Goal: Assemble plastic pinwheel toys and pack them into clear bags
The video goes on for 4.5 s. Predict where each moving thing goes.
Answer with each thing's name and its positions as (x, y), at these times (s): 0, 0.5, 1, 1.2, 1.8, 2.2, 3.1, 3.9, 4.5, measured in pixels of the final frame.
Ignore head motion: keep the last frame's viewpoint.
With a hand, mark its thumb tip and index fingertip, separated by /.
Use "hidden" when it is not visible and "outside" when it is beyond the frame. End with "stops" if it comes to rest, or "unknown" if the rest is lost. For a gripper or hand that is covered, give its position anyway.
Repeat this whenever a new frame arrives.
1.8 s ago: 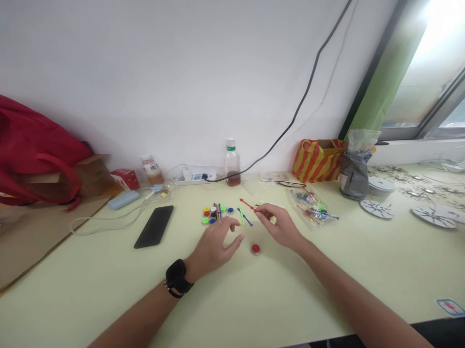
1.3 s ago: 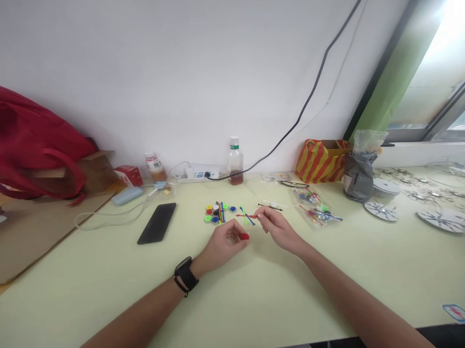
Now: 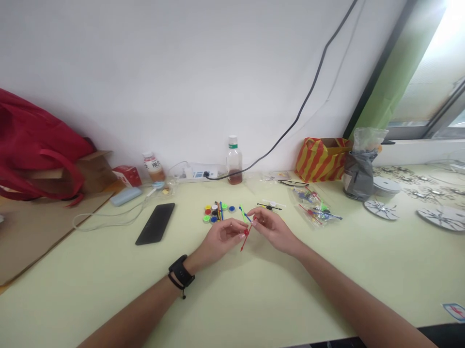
red plastic pointer stick: (246, 236) (245, 229) (244, 228) (244, 230) (241, 226) (243, 228) (262, 224) (268, 214) (268, 214)
red round plastic base: (246, 232) (242, 226) (243, 228) (243, 228) (240, 225) (242, 227) hidden (270, 216) hidden
green round plastic base: (225, 206) (225, 206) (225, 206) (225, 206) (225, 206) (225, 206) (225, 206) (235, 218) (243, 228)
blue round plastic base: (232, 208) (232, 208) (232, 208) (232, 208) (232, 208) (232, 208) (232, 208) (236, 218) hidden
left hand: (247, 236)/(246, 235) (241, 227)/(240, 222) (242, 229)/(242, 224) (242, 229)/(242, 224) (240, 226)/(239, 222) (241, 228)/(241, 224) (230, 224)/(229, 205) (239, 234)/(240, 219) (235, 228)/(245, 222)
right hand: (252, 221)/(248, 217) (255, 223)/(252, 215) (248, 228)/(249, 226) (247, 229)/(246, 226) (252, 220)/(262, 231) (247, 231)/(244, 226) (270, 227)/(270, 232) (248, 236)/(246, 231) (263, 217)/(255, 217)

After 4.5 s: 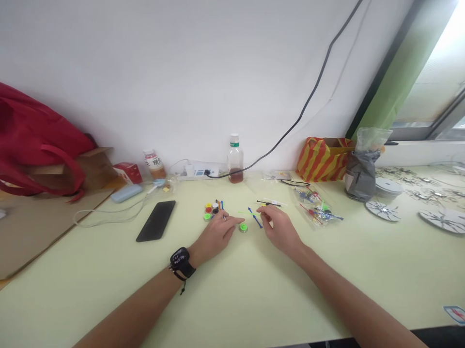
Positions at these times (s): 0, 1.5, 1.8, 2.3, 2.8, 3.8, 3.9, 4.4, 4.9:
green plastic pointer stick: hidden (241, 229) (247, 226) (247, 238) (243, 227) (244, 228) (245, 229) (246, 228) (253, 216)
green round plastic base: (243, 227) (243, 229) (244, 229) (246, 235) (242, 227) (242, 223) (243, 225) (244, 225) (254, 215)
left hand: (235, 227)/(246, 221) (247, 235)/(250, 226) (248, 238)/(253, 226) (250, 240)/(254, 235) (243, 232)/(246, 226) (241, 225)/(241, 219) (242, 225)/(241, 219) (242, 227)/(242, 222) (242, 229)/(243, 220)
right hand: (264, 217)/(256, 216) (255, 223)/(251, 223) (257, 227)/(251, 227) (250, 232)/(243, 225) (251, 222)/(250, 215) (256, 220)/(251, 203) (255, 222)/(252, 200) (249, 224)/(252, 227) (256, 217)/(257, 218)

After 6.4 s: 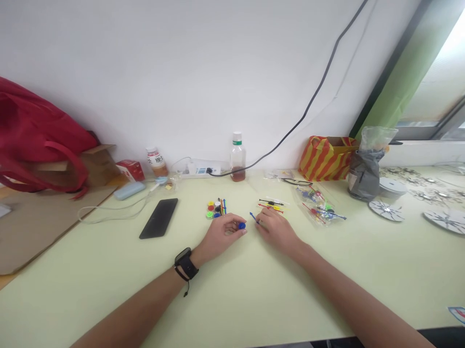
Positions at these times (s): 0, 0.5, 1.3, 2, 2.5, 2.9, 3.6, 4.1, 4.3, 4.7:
blue plastic pointer stick: (256, 220) (259, 205) (246, 218) (249, 223) (252, 228) (249, 221) (251, 222) (271, 197) (259, 222) (260, 217)
blue round plastic base: (241, 225) (239, 217) (244, 222) (244, 225) (249, 226) (246, 221) (248, 224) (271, 200) (261, 224) hidden
left hand: (247, 232)/(246, 224) (245, 226)/(243, 215) (249, 231)/(248, 219) (247, 231)/(245, 228) (248, 229)/(247, 224) (245, 224)/(244, 218) (247, 230)/(243, 225) (242, 220)/(240, 212) (242, 220)/(241, 213) (244, 223)/(242, 215)
right hand: (259, 224)/(259, 227) (261, 212)/(259, 212) (254, 221)/(246, 224) (255, 224)/(251, 216) (257, 218)/(253, 207) (258, 220)/(256, 218) (249, 225)/(250, 227) (273, 205)/(270, 204) (264, 219)/(264, 226) (264, 218)/(263, 222)

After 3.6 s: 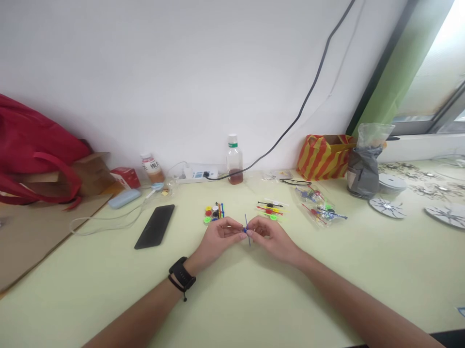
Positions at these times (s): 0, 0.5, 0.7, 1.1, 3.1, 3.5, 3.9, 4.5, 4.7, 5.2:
blue plastic pointer stick: (248, 230) (268, 202) (257, 227) (259, 221) (252, 240) stops
blue round plastic base: (246, 230) (268, 204) (259, 229) hidden (249, 239) stops
small clear plastic bag: hidden hidden hidden hidden hidden (256, 185) (253, 191) (246, 189) (245, 185) (237, 173)
left hand: (245, 237)/(241, 231) (240, 226)/(237, 218) (240, 226)/(238, 218) (242, 229)/(240, 221) (271, 194)/(278, 185) (230, 187)/(231, 191) (229, 196)/(230, 195) (242, 190)/(242, 195) (243, 188)/(242, 191) (233, 180)/(232, 192)
right hand: (247, 231)/(248, 234) (271, 209)/(267, 209) (263, 223)/(263, 231) (262, 222)/(262, 227) unknown

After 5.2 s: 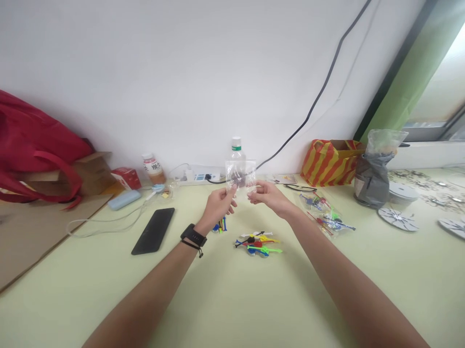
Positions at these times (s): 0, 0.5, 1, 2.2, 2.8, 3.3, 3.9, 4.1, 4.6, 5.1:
small clear plastic bag: (240, 179) (238, 191) (238, 202) (236, 214) (249, 216) (257, 192) (261, 196) (265, 194) (259, 197) (251, 193)
left hand: (236, 187)/(235, 199) (238, 193)/(235, 195) (230, 209)/(239, 204) (241, 211)/(254, 199) (237, 199)/(257, 205) (228, 179)/(232, 181) (229, 197)/(230, 199) (231, 208)/(228, 212) (233, 192)/(231, 197) (231, 190)/(229, 195)
right hand: (247, 196)/(246, 189) (255, 182)/(262, 188) (249, 185)/(247, 183) (256, 231)/(233, 218) (261, 252)/(220, 224) (283, 191)/(237, 187) (274, 189)/(238, 186) (279, 184)/(241, 179) unknown

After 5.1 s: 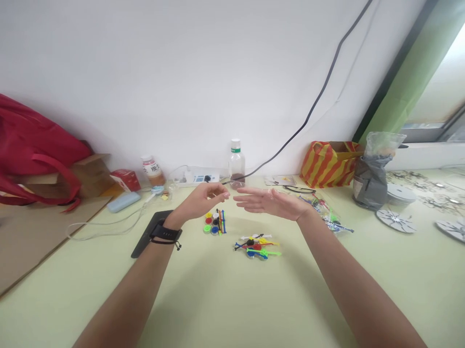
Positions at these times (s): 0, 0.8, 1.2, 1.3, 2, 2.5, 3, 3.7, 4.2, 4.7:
blue plastic pointer stick: (254, 254) (254, 254) (254, 254) (254, 254) (254, 254) (252, 240) (258, 187) (228, 219) (216, 218) (216, 219)
blue round plastic base: (251, 253) (251, 253) (251, 253) (251, 253) (251, 253) (249, 239) (259, 186) (230, 219) (216, 218) (216, 219)
white plastic spinner toy: (256, 237) (256, 237) (256, 237) (256, 237) (256, 237) (256, 237) (256, 237) (256, 237) (259, 238) (268, 183)
small clear plastic bag: (251, 198) (248, 204) (239, 203) (236, 204) (232, 207) (230, 209) (232, 209) (236, 215) (231, 209) (231, 208)
left hand: (230, 195)/(228, 199) (253, 227)/(257, 186) (240, 215)/(244, 186) (232, 214)/(232, 184) (227, 217)/(232, 195) (224, 211)/(231, 199) (227, 212)/(237, 200) (236, 219)/(247, 208) (226, 210)/(238, 200) (226, 209)/(238, 200)
right hand: (271, 188)/(239, 191) (255, 179)/(238, 197) (257, 187)/(249, 198) (260, 206)/(260, 211) (239, 253)/(239, 250) (252, 227)/(251, 227) (277, 188)/(274, 185) (262, 207)/(261, 207) (250, 237)/(245, 237) (282, 183)/(278, 182)

